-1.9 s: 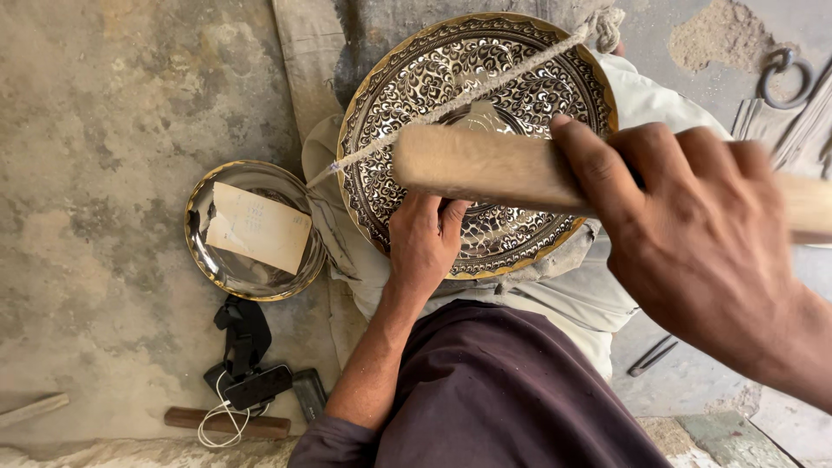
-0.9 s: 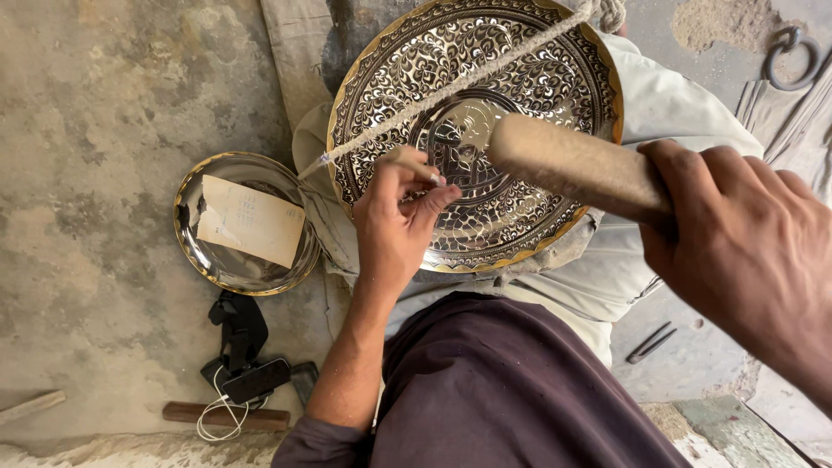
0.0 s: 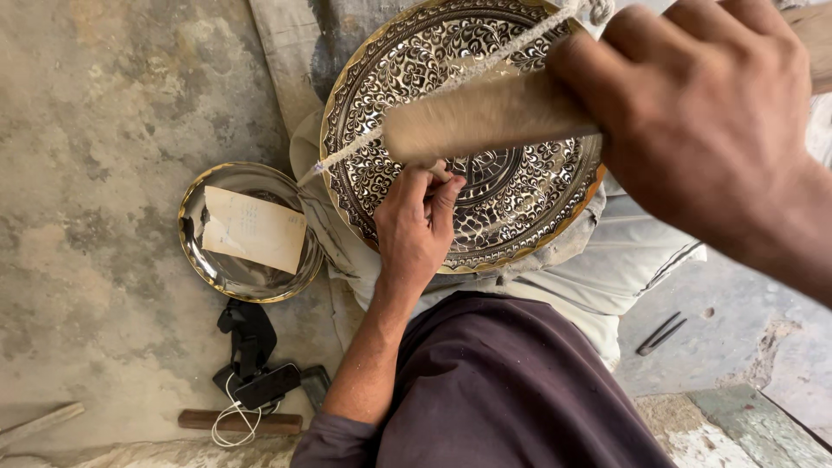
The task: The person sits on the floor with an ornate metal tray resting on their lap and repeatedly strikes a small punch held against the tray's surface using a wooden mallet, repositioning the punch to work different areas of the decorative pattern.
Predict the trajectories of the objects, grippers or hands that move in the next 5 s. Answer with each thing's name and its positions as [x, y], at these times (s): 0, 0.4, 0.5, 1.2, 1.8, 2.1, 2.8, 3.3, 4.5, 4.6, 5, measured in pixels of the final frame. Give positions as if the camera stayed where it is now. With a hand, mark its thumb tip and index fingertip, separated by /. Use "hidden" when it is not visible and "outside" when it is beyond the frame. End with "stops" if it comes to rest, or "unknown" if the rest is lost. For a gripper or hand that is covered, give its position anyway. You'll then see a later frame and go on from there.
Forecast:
wooden mallet stick: [611, 88] [607, 88] [614, 51] [615, 95] [623, 94] [626, 105] [630, 128] [643, 159] [642, 193] [651, 184] [631, 136]
small metal punch: [439, 172] [444, 172] [440, 166] [445, 168] [445, 166] [449, 171] [451, 167] [453, 166] [444, 160] [435, 161] [457, 162]
left hand: [461, 176]/[444, 171] [464, 177]/[448, 169] [463, 178]/[447, 167] [465, 177]/[450, 161] [463, 176]/[448, 173] [467, 181]/[451, 170] [467, 181]/[456, 163] [468, 185]/[458, 163] [465, 182]/[459, 168] [450, 177]/[442, 155] [467, 182]/[459, 152]
right hand: [578, 96]/[584, 54] [606, 105]/[578, 42] [594, 98]/[591, 22] [600, 119]/[591, 46] [598, 99]/[602, 32] [615, 109]/[595, 59] [617, 139]/[619, 68] [628, 171]/[632, 106] [638, 195]/[635, 146] [634, 187]/[650, 151] [614, 167]/[636, 132]

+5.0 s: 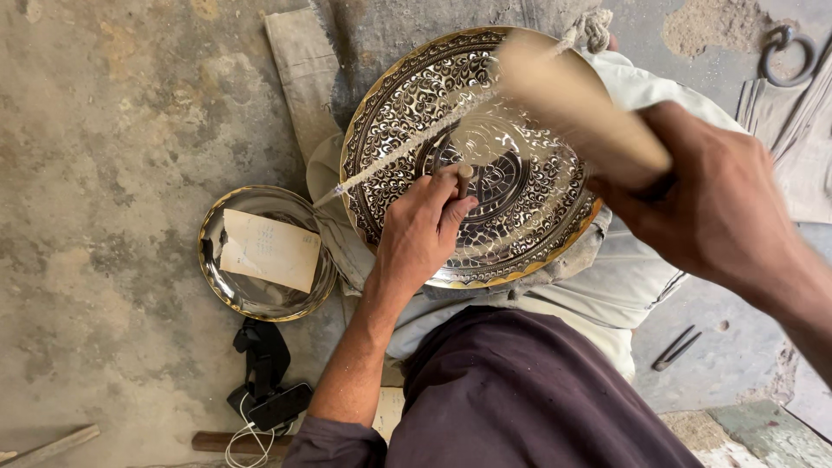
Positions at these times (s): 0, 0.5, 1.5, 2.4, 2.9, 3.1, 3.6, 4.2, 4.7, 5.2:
wooden mallet stick: [630, 153] [618, 149] [635, 192] [642, 176] [637, 145] [628, 151] [637, 169] [627, 219] [728, 271] [580, 223]
small metal punch: [464, 181] [461, 184] [459, 181] [467, 181] [465, 174] [471, 179] [467, 185] [463, 188] [314, 289] [356, 248]
left hand: [474, 200]/[466, 172] [470, 202]/[463, 171] [471, 199]/[466, 177] [476, 197]/[468, 175] [469, 197]/[462, 162] [471, 203]/[470, 167] [471, 204]/[472, 164] [461, 204]/[466, 173] [345, 284]/[323, 274] [376, 251]/[357, 237]
right hand: [616, 183]/[635, 149] [612, 176]/[626, 133] [633, 206]/[641, 160] [647, 184]/[639, 135] [620, 173]/[632, 121] [619, 180]/[637, 118] [611, 179]/[627, 134] [625, 219]/[625, 172] [701, 270]/[706, 268] [556, 215]/[567, 195]

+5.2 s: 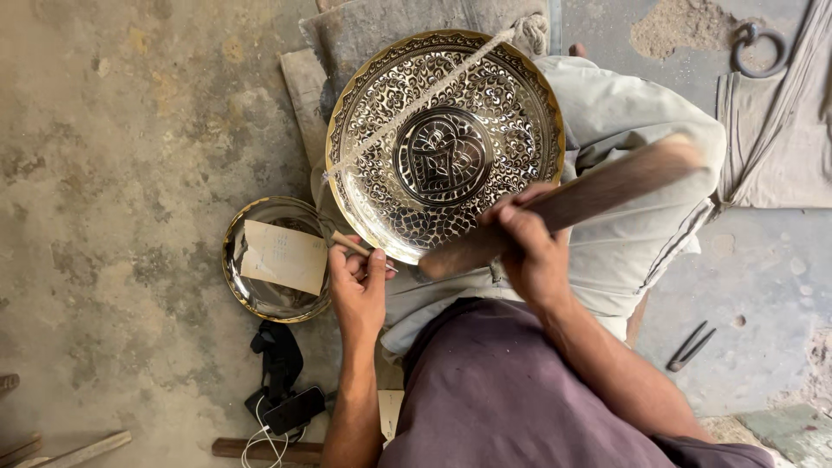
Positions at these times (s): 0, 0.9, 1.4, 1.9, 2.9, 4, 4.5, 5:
wooden mallet stick: [559, 208] [624, 242] [623, 244] [635, 243] [629, 194] [616, 191] [592, 196] [579, 185]
small metal punch: [360, 250] [406, 214] [311, 251] [344, 255] [451, 215] [455, 217] stops
left hand: [378, 251]/[362, 240] [425, 244]/[393, 206] [332, 247]/[324, 245] [379, 261]/[351, 248] [461, 240]/[449, 210] stops
right hand: [536, 201]/[545, 183] [585, 233]/[593, 235] [595, 235]/[596, 248] [605, 237]/[602, 240] [606, 199]/[566, 154] [591, 203]/[569, 158] [592, 212]/[579, 159] [590, 208]/[575, 167]

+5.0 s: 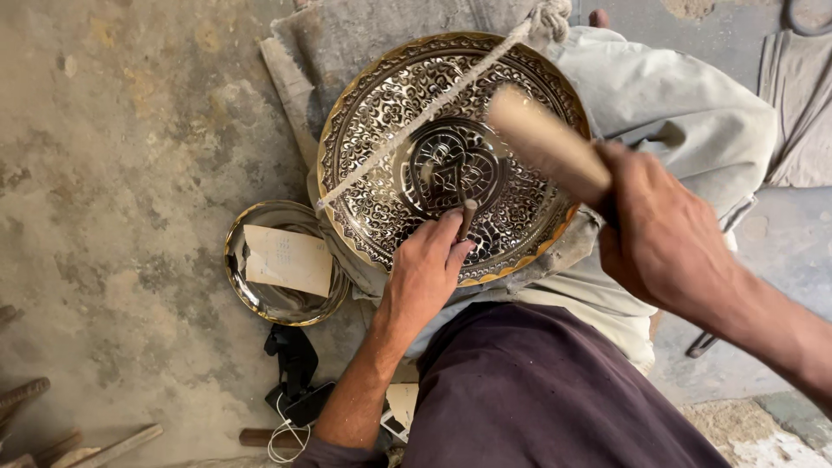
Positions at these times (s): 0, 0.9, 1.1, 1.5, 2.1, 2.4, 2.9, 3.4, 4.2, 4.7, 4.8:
wooden mallet stick: [601, 182] [625, 164] [629, 168] [667, 182] [579, 171] [567, 197] [565, 199] [551, 196] [607, 199] [595, 164] [578, 152]
small metal punch: [467, 218] [449, 215] [452, 216] [462, 211] [446, 215] [440, 216] [432, 221] [422, 212] [455, 218] [445, 211] [445, 212]
left hand: [473, 245]/[464, 210] [466, 235]/[449, 217] [469, 236]/[454, 215] [471, 236]/[459, 207] [453, 238]/[446, 214] [447, 239]/[437, 216] [438, 239]/[431, 209] [423, 230]/[420, 202] [458, 234]/[448, 214] stops
right hand: [612, 208]/[596, 161] [607, 182]/[581, 124] [595, 175]/[573, 132] [645, 184]/[622, 140] [592, 221]/[581, 153] [588, 219]/[566, 159] [579, 216]/[558, 155] [568, 214]/[545, 153] [608, 222]/[591, 158] [594, 198]/[591, 123] [582, 191]/[572, 129]

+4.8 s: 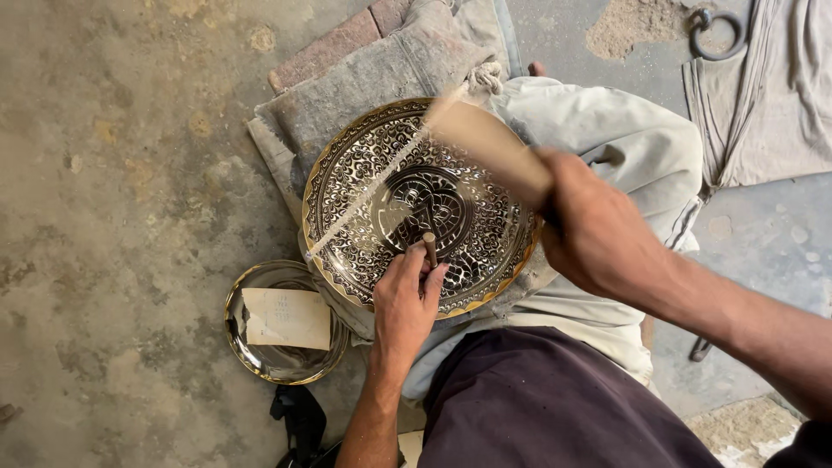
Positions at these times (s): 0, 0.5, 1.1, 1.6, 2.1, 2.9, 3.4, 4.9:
wooden mallet stick: [536, 179] [595, 250] [589, 202] [591, 238] [581, 237] [595, 253] [602, 272] [591, 245]
small metal punch: [430, 250] [415, 245] [448, 246] [448, 247] [455, 245] [461, 246] [461, 252] [473, 246]
left hand: [445, 266]/[430, 247] [432, 260]/[423, 241] [451, 263]/[451, 232] [451, 264]/[455, 232] [454, 265]/[456, 236] [451, 265]/[460, 235] [457, 265]/[463, 234] [456, 264]/[469, 235]
right hand: [547, 213]/[526, 160] [581, 272]/[589, 218] [582, 256]/[576, 199] [586, 255]/[567, 197] [576, 257]/[570, 200] [584, 267]/[575, 213] [602, 273]/[577, 225] [579, 271]/[585, 223]

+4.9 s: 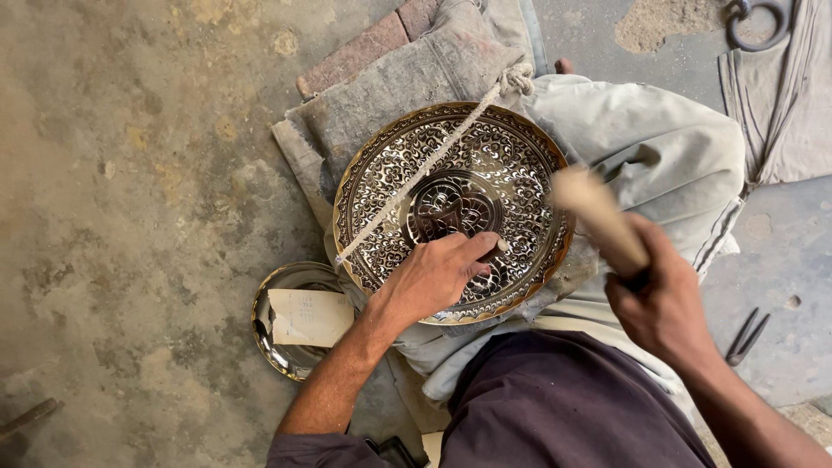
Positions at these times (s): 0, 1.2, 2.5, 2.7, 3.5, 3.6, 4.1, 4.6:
wooden mallet stick: [621, 247] [618, 276] [651, 239] [652, 224] [649, 209] [605, 201] [571, 204] [589, 211]
small metal punch: [498, 248] [502, 251] [457, 233] [462, 237] [470, 237] [467, 233] [442, 234] [427, 239]
left hand: [480, 267]/[495, 238] [477, 262]/[501, 240] [471, 244]/[467, 227] [476, 247]/[466, 229] [480, 247]/[472, 223] [476, 247]/[468, 224] [454, 247]/[444, 232] [436, 248]/[429, 229]
right hand: [609, 274]/[615, 224] [614, 297]/[624, 246] [643, 272]/[649, 213] [644, 248]/[648, 192] [620, 213]/[593, 165] [615, 219]/[594, 163] [591, 232]/[566, 180] [599, 245]/[608, 186]

